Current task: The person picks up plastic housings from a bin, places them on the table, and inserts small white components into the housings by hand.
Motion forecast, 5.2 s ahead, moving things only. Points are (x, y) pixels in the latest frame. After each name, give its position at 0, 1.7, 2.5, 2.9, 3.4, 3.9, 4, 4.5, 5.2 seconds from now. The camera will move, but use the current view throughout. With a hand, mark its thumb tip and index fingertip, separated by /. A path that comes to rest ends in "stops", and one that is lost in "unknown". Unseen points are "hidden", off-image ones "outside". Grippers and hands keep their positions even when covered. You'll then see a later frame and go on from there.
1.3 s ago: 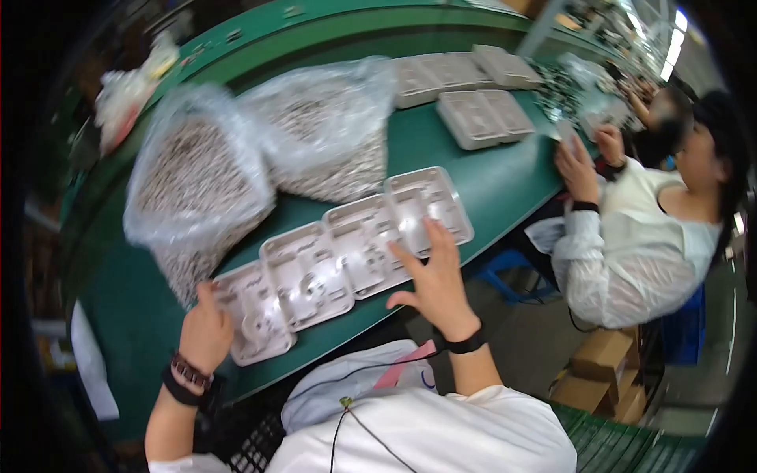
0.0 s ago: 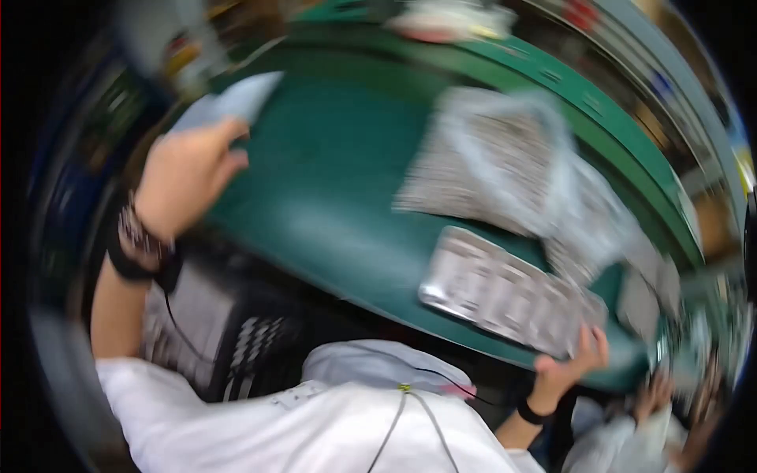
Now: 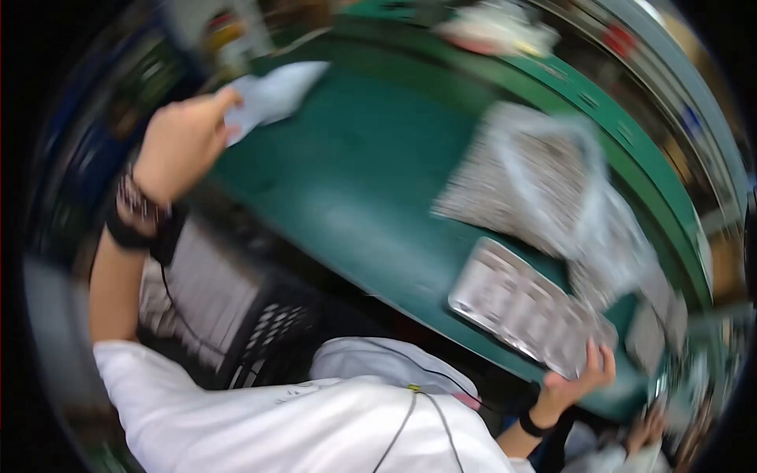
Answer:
right hand: (547, 372)/(589, 341) (340, 343)/(331, 313) (378, 331)/(376, 314) (363, 327)/(351, 307) (360, 326)/(351, 310) (359, 328)/(359, 317) (359, 328)/(361, 318) (354, 328)/(356, 315) (395, 339)/(453, 277)

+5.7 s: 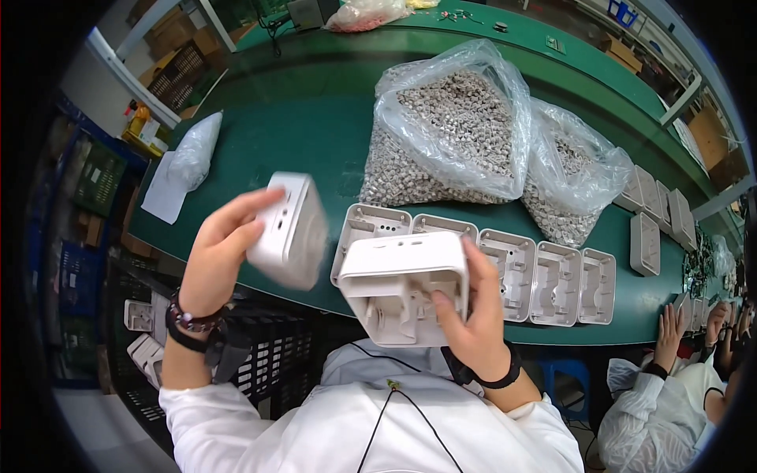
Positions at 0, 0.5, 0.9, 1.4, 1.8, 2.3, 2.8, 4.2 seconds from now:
white plastic housing: (405, 290) (470, 288) (505, 297) (466, 278) (502, 297) (437, 287) (308, 246) (308, 246)
white plastic housing: (290, 231) (296, 233) (280, 215) (263, 210) (291, 223) (311, 246) (238, 215) (264, 232)
left hand: (257, 218)/(278, 190) (280, 217)/(307, 210) (281, 184)/(284, 182) (266, 185)/(268, 166) (261, 226)/(269, 185) (307, 231)/(308, 188) (213, 199)/(211, 189) (165, 223)/(158, 225)
right hand: (433, 298)/(464, 236) (488, 297)/(525, 249) (526, 304)/(559, 272) (516, 304)/(551, 268) (521, 304)/(545, 272) (460, 291)/(483, 243) (433, 294)/(440, 262) (391, 333)/(371, 320)

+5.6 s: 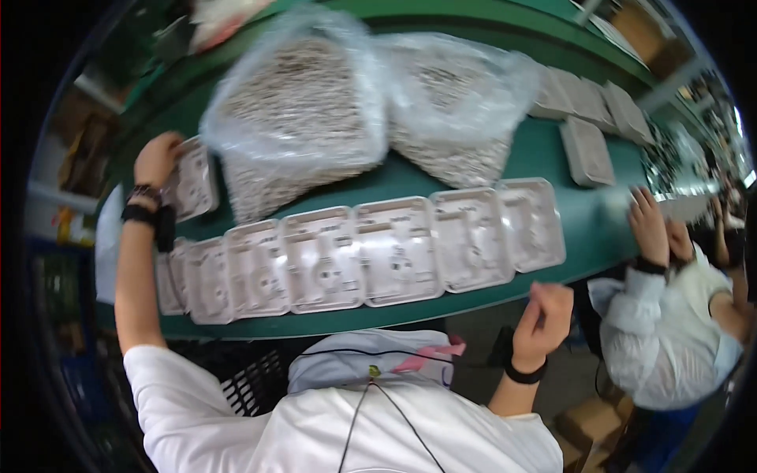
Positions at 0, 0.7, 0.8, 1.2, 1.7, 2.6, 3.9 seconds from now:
handful of small white components: hidden hidden hidden hidden (303, 50) hidden (285, 344)
left hand: (177, 147)/(178, 142) (324, 111)/(319, 82) (336, 116)/(327, 88) (326, 73)/(311, 64) (309, 56)/(295, 50) (331, 310)/(360, 294) (283, 363)/(288, 362)
right hand: (527, 297)/(531, 284) (564, 255)/(555, 245) (565, 252)/(558, 242) (562, 242)/(558, 235) (554, 240)/(555, 231) (321, 349)/(310, 310) (282, 350)/(276, 328)

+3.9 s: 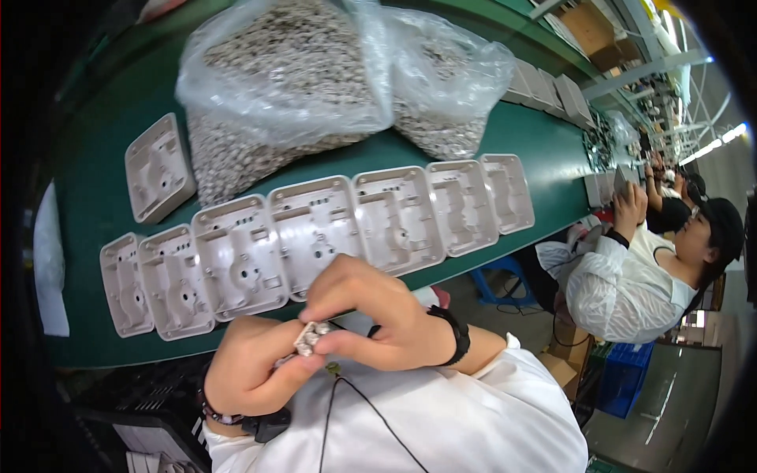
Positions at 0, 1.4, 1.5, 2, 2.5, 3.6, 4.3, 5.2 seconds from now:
handful of small white components: (311, 338) (322, 214) (336, 217) (382, 253) (397, 243) (383, 290) (342, 279) (347, 284)
left hand: (319, 361)/(318, 359) (320, 186)/(311, 221) (345, 205)/(332, 223) (417, 259)/(408, 249) (407, 240)/(400, 242) (398, 287)/(401, 267) (342, 278)/(340, 265) (374, 288)/(354, 261)
right hand: (316, 346)/(310, 319) (507, 177)/(501, 170) (515, 177)/(507, 166) (418, 271)/(409, 234) (419, 261)/(429, 234) (424, 275)/(423, 256) (456, 181)/(457, 180) (393, 271)/(386, 250)

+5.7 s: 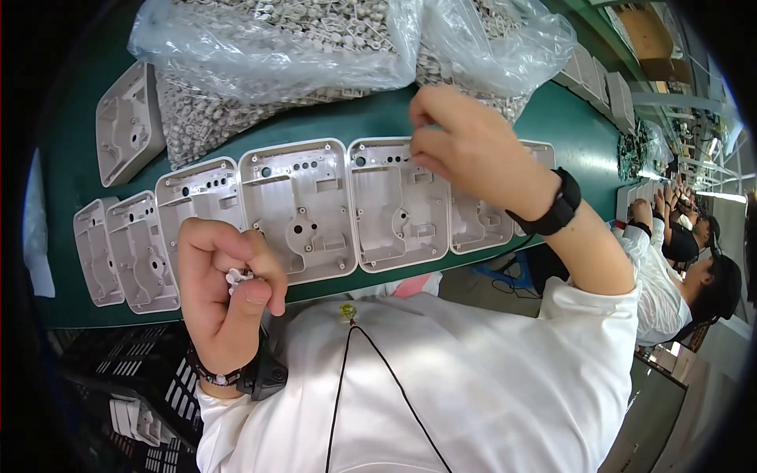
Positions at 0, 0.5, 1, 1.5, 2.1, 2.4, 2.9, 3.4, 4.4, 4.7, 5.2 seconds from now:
handful of small white components: (239, 279) (220, 260) (281, 264) (269, 276) (208, 259) (183, 251) (170, 239) (205, 253) (160, 321) (142, 329) (141, 332)
small white button component: hidden hidden hidden (307, 264) (288, 265) (306, 150) hidden hidden hidden hidden hidden
left hand: (265, 286)/(242, 250) (242, 261)/(232, 232) (287, 272)/(297, 235) (291, 277)/(292, 253) (304, 296)/(278, 279) (203, 256)/(201, 229) (174, 248)/(165, 201) (206, 261)/(196, 238) (189, 324)/(163, 263) (89, 336)/(130, 287) (85, 332)/(126, 298)
right hand: (423, 152)/(427, 146) (438, 163)/(416, 154) (322, 279)/(292, 250) (326, 280)/(312, 254) (319, 281)/(296, 265) (336, 162)/(334, 152) (318, 162)/(317, 155) (323, 170)/(294, 154) (210, 309)/(196, 299) (209, 170)/(210, 164) (225, 175)/(223, 170)

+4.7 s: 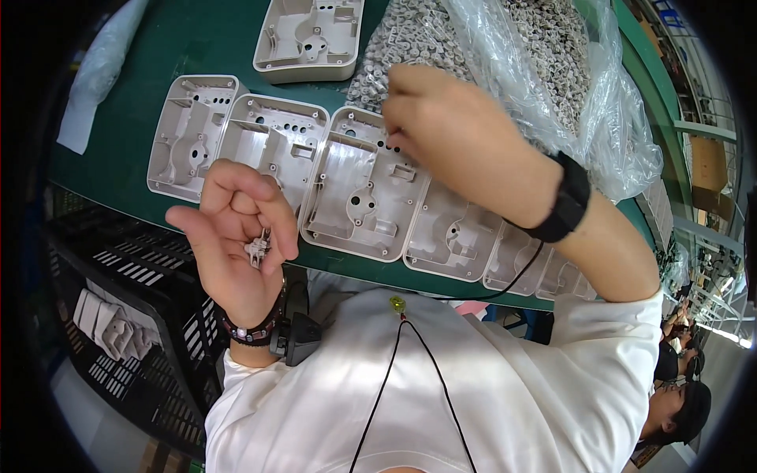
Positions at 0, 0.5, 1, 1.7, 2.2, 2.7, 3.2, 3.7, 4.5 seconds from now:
handful of small white components: (257, 247) (255, 250) (250, 243) (247, 225) (204, 223) (173, 221) (177, 202) (194, 193) hidden
left hand: (158, 217)/(263, 192) (152, 210)/(257, 201) (158, 197)/(240, 188) (174, 203)/(231, 160) (207, 194)/(266, 194) (163, 211)/(149, 206) (178, 208)/(152, 193) (191, 205)/(163, 169) (180, 218)/(188, 204)
right hand: (403, 134)/(409, 129) (397, 144)/(394, 138) (409, 141)/(394, 133) (258, 207)/(251, 178) (260, 197)/(238, 192) (296, 111)/(295, 103) (312, 110)/(305, 105) (220, 185)/(201, 174) (227, 80)/(225, 78)

